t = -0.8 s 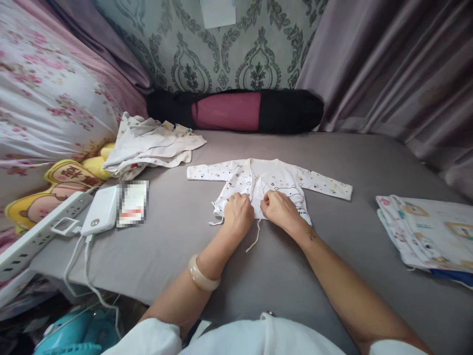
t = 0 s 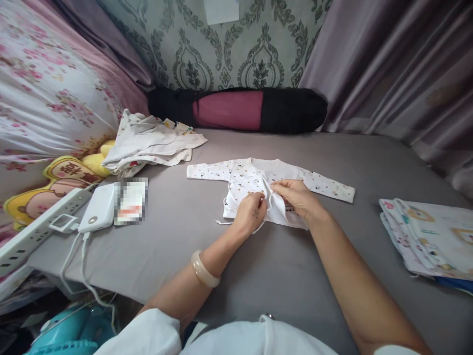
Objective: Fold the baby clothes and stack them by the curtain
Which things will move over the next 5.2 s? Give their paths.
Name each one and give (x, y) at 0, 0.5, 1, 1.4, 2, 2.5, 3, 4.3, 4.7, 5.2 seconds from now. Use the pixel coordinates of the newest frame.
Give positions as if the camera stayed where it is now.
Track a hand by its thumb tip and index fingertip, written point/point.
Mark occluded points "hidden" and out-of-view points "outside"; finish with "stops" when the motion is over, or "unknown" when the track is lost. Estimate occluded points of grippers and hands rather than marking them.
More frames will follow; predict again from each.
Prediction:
left hand: (262, 202)/(267, 203) (241, 194)/(242, 191) (231, 195)/(228, 188) (227, 196)/(223, 190) (247, 203)/(251, 204) (258, 206)/(255, 191) (253, 204)/(263, 196) (267, 210)/(262, 193) (268, 208)/(262, 193) (262, 205)/(259, 189)
right hand: (269, 188)/(270, 190) (258, 197)/(253, 201) (268, 195)/(275, 182) (268, 195)/(275, 182) (258, 169)/(259, 172) (260, 166)/(259, 167) (272, 169)/(266, 169) (269, 177)/(274, 168) (273, 163)/(276, 158) (252, 159)/(250, 159)

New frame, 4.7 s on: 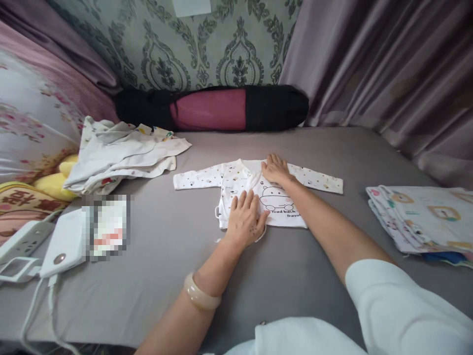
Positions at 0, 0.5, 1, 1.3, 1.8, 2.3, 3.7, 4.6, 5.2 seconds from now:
left hand: (267, 211)/(258, 196) (260, 209)/(254, 192) (260, 208)/(253, 192) (256, 208)/(252, 193) (256, 209)/(250, 193) (260, 214)/(250, 195) (291, 184)/(288, 172) (293, 186)/(288, 167) (287, 187)/(288, 169)
right hand: (264, 162)/(266, 157) (242, 160)/(240, 161) (246, 159)/(243, 157) (261, 188)/(262, 176) (275, 184)/(282, 173) (298, 178)/(299, 172) (333, 180)/(342, 173) (326, 149)/(328, 150) (297, 149)/(298, 148)

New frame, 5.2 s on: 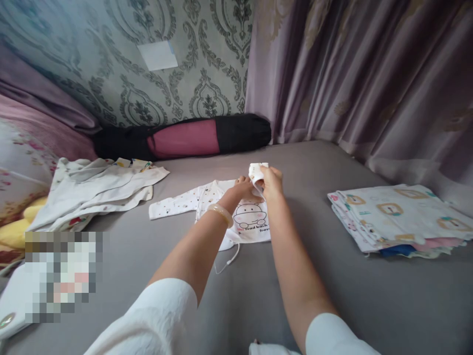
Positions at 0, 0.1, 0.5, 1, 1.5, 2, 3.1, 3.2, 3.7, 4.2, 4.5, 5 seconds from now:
left hand: (260, 202)/(260, 184) (259, 202)/(259, 182) (246, 195)/(246, 182) (226, 194)/(228, 185) (223, 190)/(225, 187) (223, 194)/(229, 192) (229, 196)/(233, 193) (229, 195)/(233, 192) (227, 194)/(224, 187) (187, 189)/(188, 186) (165, 205)/(162, 201) (159, 208)/(152, 208)
right hand: (259, 167)/(260, 166) (255, 169)/(256, 168) (254, 175)/(252, 173) (242, 178)/(238, 182) (232, 188)/(225, 186) (231, 193)/(235, 185) (243, 188)/(253, 180) (243, 187)/(253, 180) (233, 192)/(237, 183) (224, 193)/(228, 182) (214, 202)/(220, 189) (214, 202)/(217, 190)

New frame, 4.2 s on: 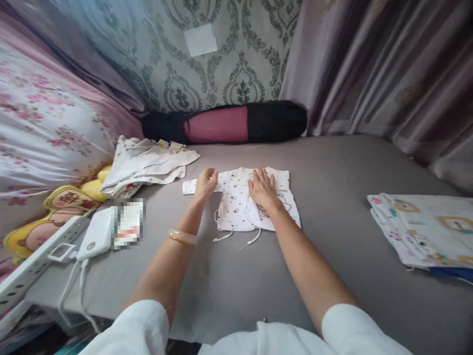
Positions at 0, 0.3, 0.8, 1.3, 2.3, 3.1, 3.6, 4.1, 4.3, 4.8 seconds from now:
left hand: (216, 172)/(217, 170) (196, 184)/(193, 181) (190, 186)/(184, 185) (188, 178)/(184, 179) (232, 154)/(227, 154) (238, 179)/(239, 174) (243, 179)/(239, 173) (247, 185)/(245, 175) stops
right hand: (250, 180)/(254, 171) (240, 187)/(245, 176) (239, 188)/(243, 177) (224, 194)/(224, 183) (252, 174)/(244, 172) (262, 178)/(258, 177) (269, 177)/(267, 172) (249, 181)/(251, 175) (251, 183)/(252, 175) (254, 186)/(256, 177)

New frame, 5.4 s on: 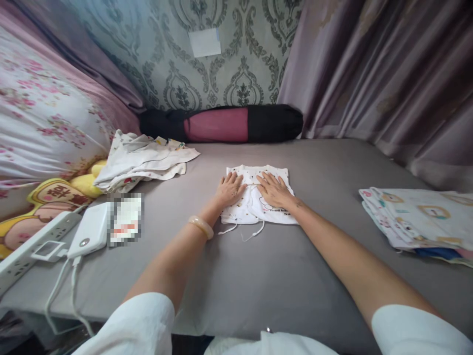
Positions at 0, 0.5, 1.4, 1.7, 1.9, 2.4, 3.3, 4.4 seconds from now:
white patterned baby shirt: (258, 195) (258, 195) (258, 195) (258, 195) (259, 195) (259, 194) (260, 180) (259, 177)
left hand: (246, 185)/(243, 177) (240, 188)/(234, 175) (220, 216)/(214, 221) (226, 218)/(221, 223) (229, 219)/(223, 225) (229, 214)/(225, 206) (229, 176)/(228, 175) (240, 173)/(233, 164)
right hand: (259, 186)/(257, 177) (263, 195)/(261, 182) (306, 211)/(299, 208) (303, 212)/(300, 210) (296, 212)/(297, 208) (294, 214)/(293, 217) (290, 195)/(290, 177) (274, 179)/(283, 169)

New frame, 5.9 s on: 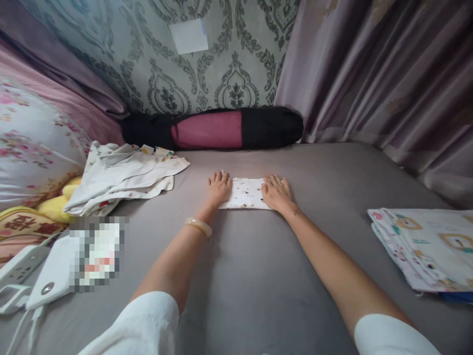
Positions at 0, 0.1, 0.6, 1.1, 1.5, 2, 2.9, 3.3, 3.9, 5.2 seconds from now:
left hand: (231, 180)/(230, 174) (229, 180)/(228, 174) (228, 178)/(224, 171) (249, 192)/(247, 184) (249, 192)/(244, 183) (246, 192)/(238, 183) (231, 192)/(228, 183) (226, 191)/(222, 182) (215, 184)/(217, 182) (217, 189)/(217, 184)
right hand: (264, 185)/(265, 177) (270, 184)/(271, 177) (275, 183)/(277, 174) (254, 196)/(251, 184) (254, 196)/(253, 184) (254, 195)/(257, 184) (264, 193)/(272, 183) (274, 190)/(282, 182) (269, 191)/(276, 181) (248, 197)/(250, 185)

